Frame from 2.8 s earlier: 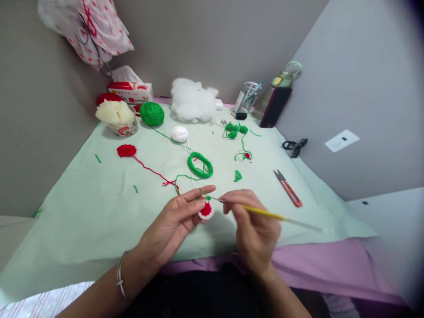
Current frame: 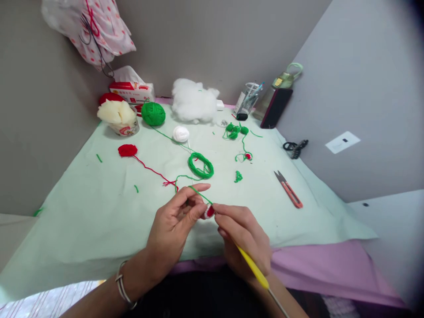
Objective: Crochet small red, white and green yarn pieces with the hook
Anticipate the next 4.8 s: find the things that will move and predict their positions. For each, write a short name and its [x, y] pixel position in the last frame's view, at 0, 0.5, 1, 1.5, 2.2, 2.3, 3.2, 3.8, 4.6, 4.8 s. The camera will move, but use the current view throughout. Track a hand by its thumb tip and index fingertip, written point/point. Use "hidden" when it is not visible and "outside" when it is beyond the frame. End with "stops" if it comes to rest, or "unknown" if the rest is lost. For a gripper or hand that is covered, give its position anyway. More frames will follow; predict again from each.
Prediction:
yellow-handled crochet hook: [253, 268] [245, 259] [237, 250] [239, 260] [241, 239] [237, 244] [265, 206] [261, 237] [243, 243] [265, 203]
left hand: [206, 201]/[209, 188] [206, 203]/[207, 191] [208, 209]/[224, 195] [212, 205]/[213, 182] [214, 203]/[210, 180] [213, 201]/[213, 184] [211, 204]/[211, 189] [214, 207]/[212, 185] [216, 203]/[216, 185] [210, 200]/[212, 187]
right hand: [221, 226]/[210, 217] [217, 222]/[207, 212] [213, 219]/[206, 206] [214, 223]/[205, 215] [215, 212]/[206, 207] [217, 212]/[206, 205] [239, 204]/[228, 206] [226, 217]/[213, 214] [219, 212]/[212, 204] [241, 199]/[230, 201]

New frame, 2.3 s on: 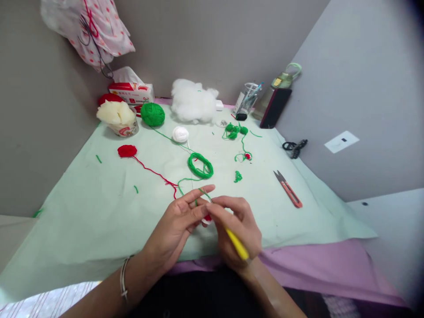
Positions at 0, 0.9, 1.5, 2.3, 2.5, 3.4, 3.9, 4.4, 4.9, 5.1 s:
yellow-handled crochet hook: [237, 244] [265, 206] [261, 236] [243, 243] [265, 203] [267, 238] [260, 237] [271, 211] [257, 199] [265, 217]
red, white and green crochet piece: [207, 218] [208, 214] [209, 213] [211, 218] [205, 210] [209, 214] [208, 214] [203, 209] [207, 215] [206, 214]
right hand: [217, 212]/[206, 205] [239, 204]/[228, 206] [226, 217]/[213, 214] [219, 212]/[212, 204] [241, 199]/[230, 201] [231, 223]/[218, 217] [228, 217]/[217, 211] [241, 204]/[230, 202] [240, 199]/[227, 202] [236, 211]/[221, 206]

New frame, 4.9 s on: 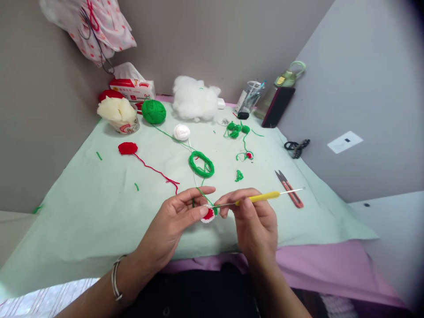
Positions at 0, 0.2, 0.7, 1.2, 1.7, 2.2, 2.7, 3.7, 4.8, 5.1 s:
yellow-handled crochet hook: [260, 198] [269, 216] [266, 206] [264, 206] [256, 208] [259, 195] [225, 248] [269, 217] [229, 254] [263, 202]
left hand: [211, 204]/[214, 190] [211, 205]/[212, 188] [211, 198]/[213, 183] [210, 199]/[214, 183] [217, 203]/[212, 182] [214, 202]/[206, 175] [214, 202]/[207, 179] [211, 198]/[210, 184] [214, 204]/[204, 174] [210, 197]/[206, 177]
right hand: [243, 197]/[229, 201] [238, 210]/[224, 205] [239, 201]/[228, 202] [236, 200]/[227, 200] [229, 201]/[217, 200] [241, 196]/[229, 200] [213, 215]/[199, 207] [240, 206]/[231, 204] [214, 219]/[202, 211] [237, 201]/[225, 198]

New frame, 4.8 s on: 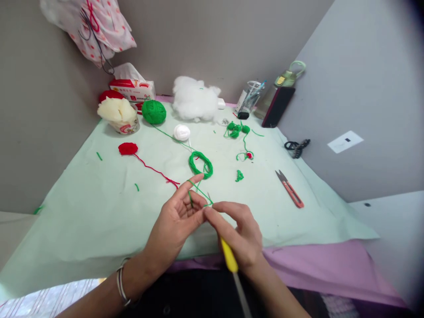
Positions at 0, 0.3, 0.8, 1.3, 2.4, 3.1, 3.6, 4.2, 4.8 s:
yellow-handled crochet hook: [229, 254] [263, 203] [256, 204] [257, 193] [266, 221] [251, 215] [251, 208] [264, 213] [255, 212]
left hand: [214, 205]/[204, 175] [210, 198]/[206, 177] [212, 200]/[212, 184] [210, 202]/[214, 184] [211, 206]/[210, 186] [215, 205]/[212, 183] [213, 203]/[212, 187] [212, 205]/[212, 188] [213, 203]/[211, 184]
right hand: [214, 219]/[202, 212] [237, 201]/[224, 199] [234, 198]/[223, 199] [243, 191]/[234, 195] [234, 212]/[220, 213] [223, 205]/[213, 202] [228, 202]/[218, 201] [237, 208]/[223, 205] [231, 204]/[218, 204]

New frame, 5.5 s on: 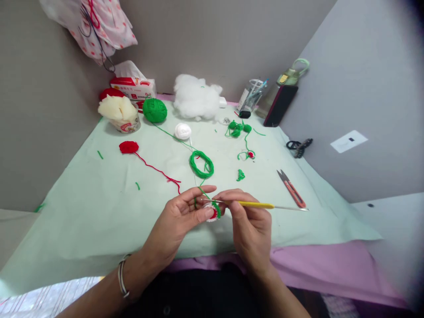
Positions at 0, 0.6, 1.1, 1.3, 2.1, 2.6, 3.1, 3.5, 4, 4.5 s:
yellow-handled crochet hook: [256, 205] [257, 195] [240, 248] [255, 231] [252, 211] [250, 222] [205, 282] [211, 237] [209, 241] [217, 237]
red, white and green crochet piece: [213, 212] [210, 208] [204, 206] [207, 207] [212, 217] [214, 224] [196, 222] [193, 221] [205, 216] [200, 208]
coil of green yarn: [201, 164] [197, 167] [192, 173] stops
left hand: [218, 207]/[216, 189] [213, 201]/[214, 185] [211, 201]/[205, 177] [210, 198]/[214, 184] [219, 209]/[215, 190] [215, 212]/[207, 186] [206, 203]/[205, 199] [205, 195]/[196, 195] [206, 196]/[209, 199] [206, 198]/[204, 199]
right hand: [228, 199]/[217, 199] [238, 193]/[226, 197] [218, 219]/[204, 210] [228, 213]/[215, 205] [227, 202]/[217, 203] [220, 215]/[213, 212] [203, 239]/[180, 235] [204, 216]/[196, 207] [219, 209]/[208, 214] [204, 202]/[199, 204]

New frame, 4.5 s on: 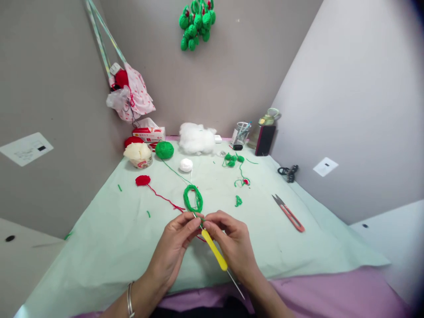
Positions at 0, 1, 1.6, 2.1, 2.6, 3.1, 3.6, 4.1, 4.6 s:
yellow-handled crochet hook: [215, 250] [228, 252] [219, 262] [213, 257] [217, 260] [212, 256] [224, 229] [234, 235] [255, 228]
red, white and green crochet piece: [201, 226] [203, 240] [194, 239] [189, 237] [193, 239] [187, 237] [201, 225] [206, 229] [232, 238]
red thread snips: [289, 214] [289, 214] [289, 214] [281, 208] [212, 248] [221, 228] [270, 199] stops
left hand: [205, 216]/[204, 219] [207, 231]/[198, 242] [196, 233]/[188, 239] [189, 229]/[181, 235] [192, 233]/[183, 239] [188, 228]/[181, 235] [203, 217]/[199, 226] [210, 225]/[203, 211] [157, 184]/[159, 182]

